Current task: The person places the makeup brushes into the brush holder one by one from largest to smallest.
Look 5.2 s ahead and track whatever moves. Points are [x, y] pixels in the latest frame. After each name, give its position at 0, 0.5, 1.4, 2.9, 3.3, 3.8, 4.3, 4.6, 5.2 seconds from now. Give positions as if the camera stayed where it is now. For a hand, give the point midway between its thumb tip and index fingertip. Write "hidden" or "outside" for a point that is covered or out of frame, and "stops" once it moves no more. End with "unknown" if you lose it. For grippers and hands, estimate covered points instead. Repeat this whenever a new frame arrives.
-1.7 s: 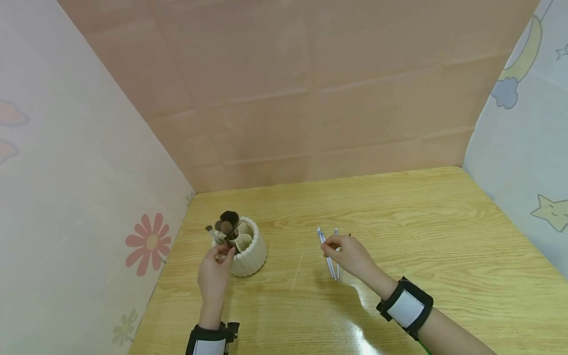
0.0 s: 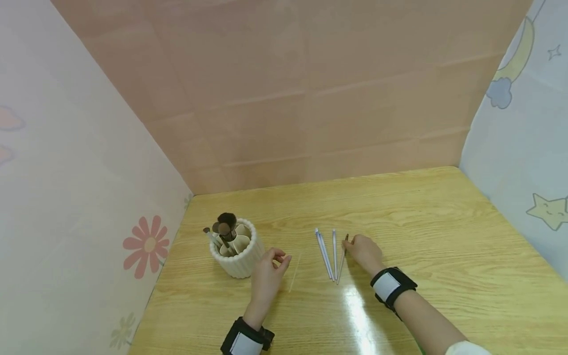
thin dark-tipped makeup brush: [343, 259] [346, 260] [351, 249] [297, 262] [278, 252] [237, 242] [236, 242] [239, 242] [242, 243]
left hand: [292, 260] [290, 260] [287, 260] [302, 264] [283, 253] [239, 238] [239, 240] [243, 243] [246, 246]
right hand: [354, 251] [356, 252] [361, 231] [300, 254] [310, 252] [321, 254] [321, 255] stops

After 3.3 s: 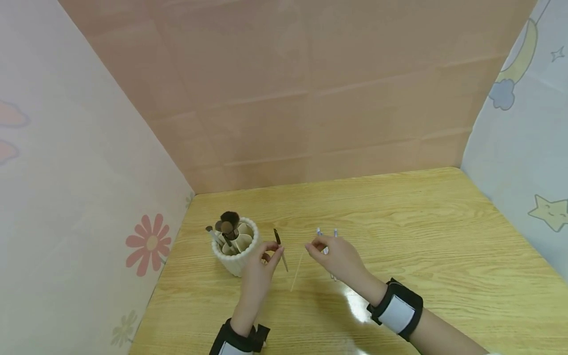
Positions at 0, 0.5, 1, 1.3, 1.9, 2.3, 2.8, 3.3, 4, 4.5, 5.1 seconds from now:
thin dark-tipped makeup brush: [281, 250] [240, 241] [239, 240] [242, 241] [244, 241] [246, 241] [246, 241] [249, 237] [249, 237] hidden hidden
left hand: [286, 252] [242, 237] [242, 239] [245, 242] [249, 245] [249, 247] [248, 246] [232, 245] stops
right hand: [312, 251] [323, 253] [324, 255] [324, 256] [325, 258] [325, 259] [321, 258] [310, 258] [273, 252] [265, 253] [262, 253]

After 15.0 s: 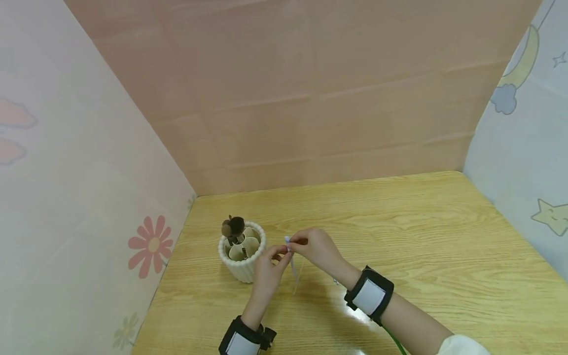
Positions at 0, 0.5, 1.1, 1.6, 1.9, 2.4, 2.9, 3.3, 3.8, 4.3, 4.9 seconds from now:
slim lavender makeup brush: [292, 259] [284, 254] [244, 231] [246, 236] [248, 238] [249, 242] [249, 242] [254, 241] [260, 239] stops
fine-tipped lavender makeup brush: [337, 282] [337, 282] [337, 282] [337, 282] [337, 282] [337, 282] [337, 282] [337, 282] [337, 282] [337, 282] [337, 258]
left hand: [297, 254] [288, 247] [249, 230] [250, 237] [252, 242] [253, 246] [253, 247] [256, 243] [283, 250] [296, 261] [294, 261]
right hand: [291, 248] [293, 243] [296, 243] [304, 237] [306, 237] [305, 238] [306, 238] [310, 236] [330, 236] [340, 250] [337, 255]

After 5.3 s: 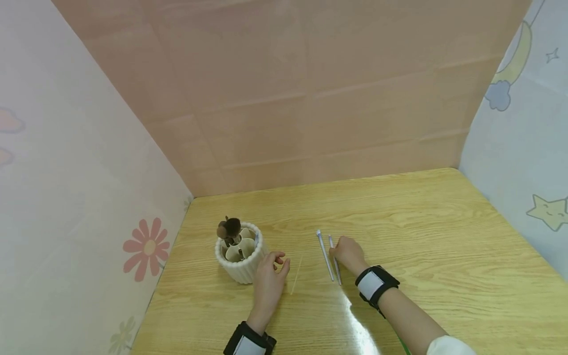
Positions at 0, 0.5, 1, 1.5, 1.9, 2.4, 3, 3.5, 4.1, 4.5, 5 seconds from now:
fine-tipped lavender makeup brush: [335, 260] [340, 261] [324, 253] [288, 256] [282, 257] [255, 238] [242, 232] [248, 229] stops
left hand: [291, 262] [291, 261] [294, 259] [295, 260] [291, 260] [268, 241] [249, 231] [254, 233] stops
right hand: [341, 258] [344, 254] [324, 243] [292, 253] [287, 255] [294, 248] [294, 249] stops

